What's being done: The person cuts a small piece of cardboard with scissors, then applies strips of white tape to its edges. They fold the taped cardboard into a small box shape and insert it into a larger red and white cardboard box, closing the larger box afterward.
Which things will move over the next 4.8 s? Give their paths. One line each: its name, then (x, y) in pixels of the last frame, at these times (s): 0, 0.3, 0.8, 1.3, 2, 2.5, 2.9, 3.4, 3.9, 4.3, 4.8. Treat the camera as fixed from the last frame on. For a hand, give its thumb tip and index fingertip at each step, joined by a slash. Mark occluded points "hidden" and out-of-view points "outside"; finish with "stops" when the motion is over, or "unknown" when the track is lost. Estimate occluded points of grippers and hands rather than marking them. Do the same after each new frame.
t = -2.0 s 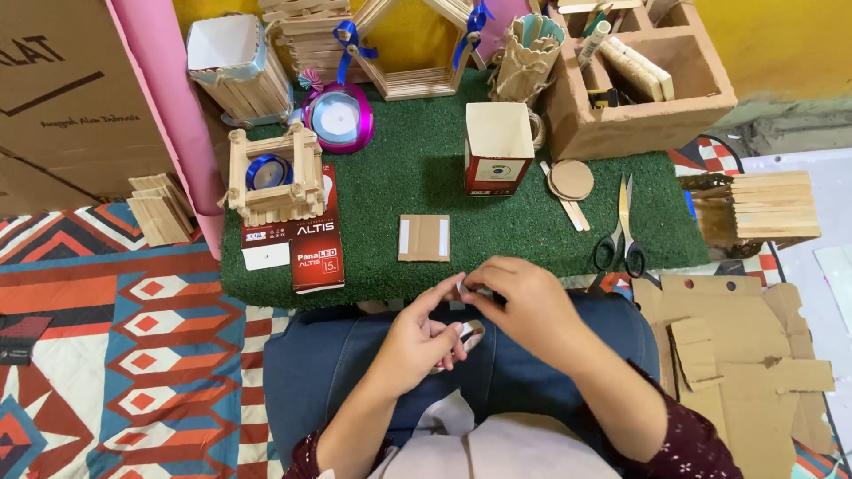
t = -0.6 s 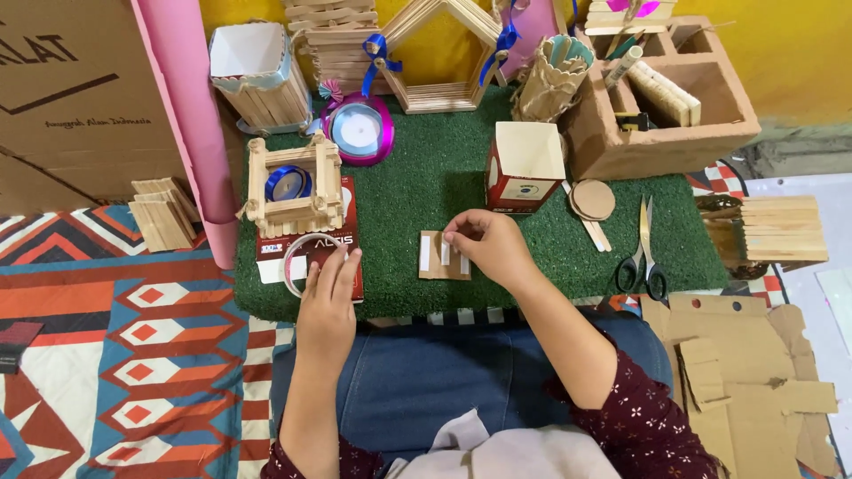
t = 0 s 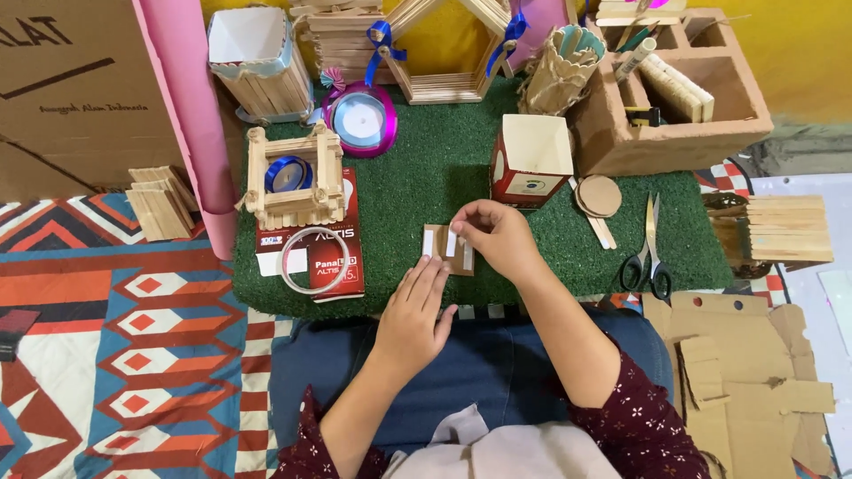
small brown cardboard square: (447, 250) (447, 250) (447, 250) (447, 250) (447, 250) (447, 250) (446, 248) (460, 249) (466, 281) (467, 284) (473, 288)
white tape strip: (451, 243) (451, 245) (449, 248) (447, 246) (448, 243) (449, 240) (448, 245) (456, 249) (463, 280) hidden hidden
white tape strip: (469, 258) (469, 258) (469, 258) hidden hidden hidden hidden hidden (492, 275) hidden hidden
white tape strip: (427, 243) (427, 243) (427, 243) (427, 243) (427, 243) (427, 243) (430, 243) (437, 247) (441, 283) hidden hidden
left hand: (459, 303)/(450, 263) (450, 300)/(454, 266) (453, 304)/(456, 266) (456, 308)/(454, 267) (456, 312)/(455, 270) (455, 311)/(452, 269) (456, 310)/(457, 271) (452, 286)/(419, 252) (466, 274)/(458, 267) (480, 280)/(477, 261) (478, 285)/(482, 261)
right hand: (457, 228)/(456, 223) (457, 235)/(454, 230) (457, 237)/(454, 234) (454, 237)/(450, 232) (447, 240)/(445, 233) (449, 249)/(455, 224) (453, 229)/(454, 222) (462, 244)/(464, 228) (486, 263)/(484, 242) (488, 262)/(488, 250) (486, 265)/(488, 261)

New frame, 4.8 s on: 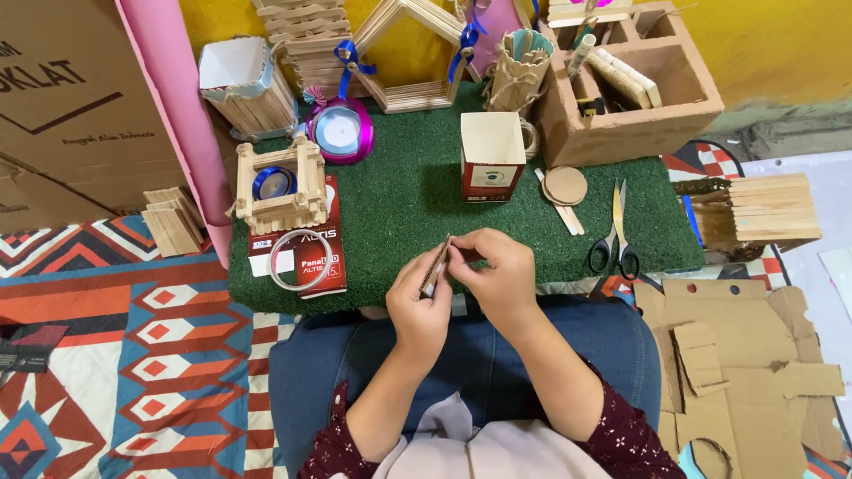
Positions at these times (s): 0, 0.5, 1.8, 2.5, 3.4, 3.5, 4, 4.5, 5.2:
small brown cardboard square: (435, 267) (435, 267) (440, 272) (440, 272) (446, 275) (445, 276) (439, 276) (436, 277) (402, 262)
white tape strip: hidden hidden hidden hidden hidden hidden (453, 253) (486, 242) (526, 229)
left hand: (446, 267)/(447, 245) (444, 267)/(444, 243) (451, 268)/(448, 246) (451, 270)/(444, 245) (458, 274)/(450, 251) (457, 276)/(452, 255) (447, 280)/(436, 257) (448, 278)/(436, 258) (393, 268)/(382, 257)
right hand: (450, 247)/(451, 243) (453, 247)/(450, 242) (454, 248)/(453, 245) (455, 249)/(453, 246) (458, 254)/(455, 259) (458, 257)/(456, 261) (467, 260)/(464, 262) (451, 255)/(451, 259) (540, 227)/(534, 233)

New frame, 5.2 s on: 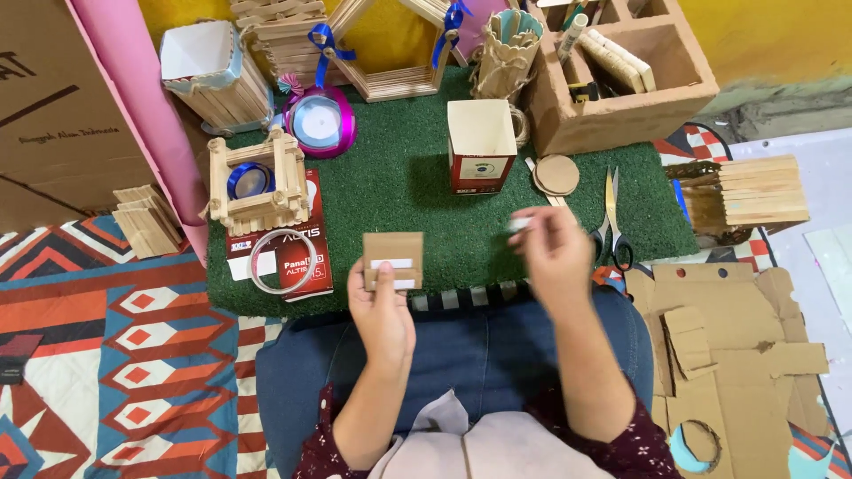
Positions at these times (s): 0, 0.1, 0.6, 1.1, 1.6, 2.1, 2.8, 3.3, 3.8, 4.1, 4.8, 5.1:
small brown cardboard square: (393, 259) (381, 259) (415, 259) (431, 256) (436, 247) (440, 247) (439, 246) (438, 244) (438, 244) (440, 247) (450, 253) (452, 252)
white tape strip: (391, 263) (381, 263) (413, 261) (429, 261) (436, 263) (448, 249) (448, 246) (446, 248) (445, 250) (447, 250) (455, 266) (458, 260)
white tape strip: (520, 224) (576, 199) (586, 189) (598, 177) (613, 163) stops
white tape strip: (402, 283) (392, 283) (419, 283) (440, 278) hidden hidden hidden hidden hidden hidden hidden hidden
left hand: (384, 264)/(371, 254) (370, 264)/(358, 253) (404, 265)/(394, 254) (417, 267)/(411, 256) (426, 268)/(430, 270) (434, 281)/(434, 284) (438, 292)/(438, 295) (430, 284)/(432, 282) (427, 281)/(431, 288) (431, 284)/(431, 296) (435, 285)/(441, 301) (447, 289)/(443, 302)
right hand: (535, 221)/(528, 227) (595, 194)/(591, 202) (624, 159)/(617, 156) (604, 176)/(590, 169) (452, 252)/(454, 243) (438, 271)/(442, 267) (443, 271)/(441, 269) (442, 269)/(441, 269) (443, 266)/(442, 268) (449, 264)/(444, 268) (445, 271)/(448, 274) (454, 270)/(452, 268)

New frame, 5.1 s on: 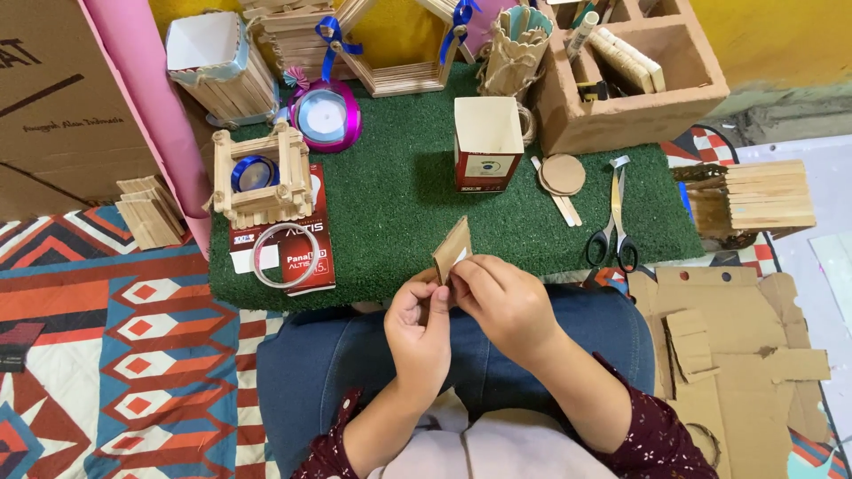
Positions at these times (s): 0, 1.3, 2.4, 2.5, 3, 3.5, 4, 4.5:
small brown cardboard square: (453, 249) (445, 252) (448, 251) (446, 251) (414, 246) (427, 244) (432, 247) (442, 245)
white tape strip: (459, 257) hidden (454, 258) (455, 256) (436, 245) (533, 201) (620, 162) hidden
white tape strip: hidden hidden hidden hidden (430, 266) (440, 266) (445, 267) (457, 265)
left hand: (447, 285)/(443, 299) (450, 285)/(449, 288) (435, 282)/(431, 294) (433, 279)/(429, 291) (390, 266)/(394, 275) (403, 262)/(405, 269) (405, 263)/(408, 271) (416, 262)/(420, 269)
right hand: (455, 266)/(453, 265) (451, 267)/(450, 266) (456, 272)/(457, 275) (463, 267)/(462, 272) (568, 198)/(558, 196) (563, 197)/(565, 194) (616, 171)/(626, 154) (462, 269)/(472, 229)

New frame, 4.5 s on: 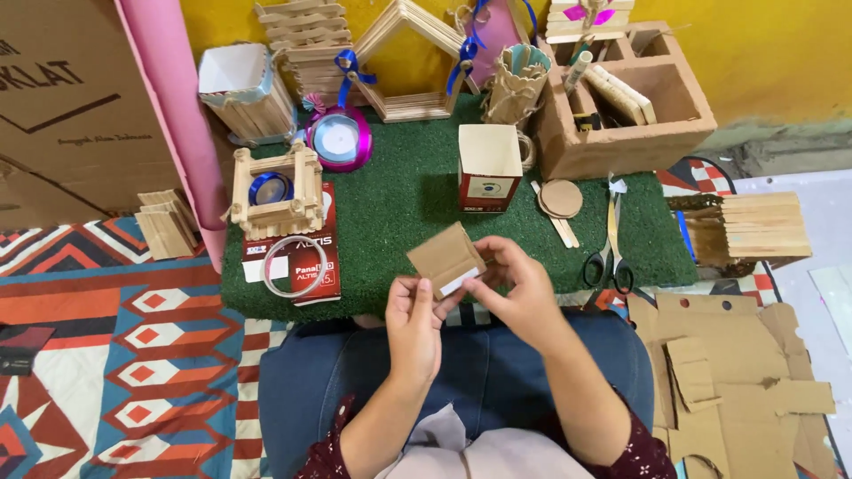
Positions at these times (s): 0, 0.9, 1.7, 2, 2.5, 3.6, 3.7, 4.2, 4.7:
small brown cardboard square: (446, 261) (439, 246) (427, 254) (427, 253) (427, 254) (422, 250) (421, 250) (427, 250) (435, 258)
white tape strip: (459, 281) (452, 268) (444, 247) (445, 250) (446, 250) (442, 250) (440, 251) (447, 249) (456, 252)
left hand: (421, 276)/(424, 283) (432, 278)/(430, 278) (437, 279)/(431, 290) (437, 282)/(429, 293) (436, 290)/(432, 292) (433, 279)/(427, 287) (432, 279)/(428, 286) (439, 278)/(433, 289) (447, 286)/(437, 300)
right hand: (465, 285)/(475, 247) (461, 256)/(469, 228) (443, 271)/(441, 270) (449, 267)/(442, 266) (448, 281)/(448, 267) (438, 275)/(440, 269) (436, 278)/(437, 268) (449, 270)/(444, 267) (456, 274)/(450, 279)

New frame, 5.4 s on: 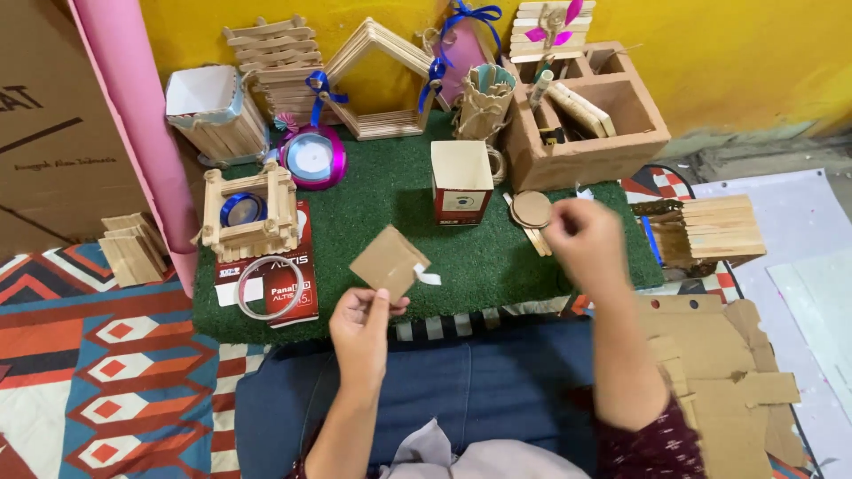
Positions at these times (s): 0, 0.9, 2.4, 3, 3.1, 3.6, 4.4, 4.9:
small brown cardboard square: (389, 263) (422, 262) (422, 276) (414, 278) (414, 278) (413, 280) (418, 283) (423, 284)
white tape strip: (427, 275) (594, 193) hidden hidden hidden hidden hidden hidden
left hand: (382, 293)/(384, 299) (412, 289)/(413, 294) (424, 302)/(427, 312) (422, 313)/(416, 306) (421, 314)/(416, 308) (423, 317)/(416, 308) (429, 321)/(421, 313) (430, 322)/(426, 316)
right hand: (554, 225)/(551, 223) (608, 194)/(605, 194) (445, 266)/(444, 263) (438, 282)/(441, 267) (437, 283)/(441, 267) (437, 284)/(440, 269) (441, 286)/(442, 268) (443, 294)/(444, 270)

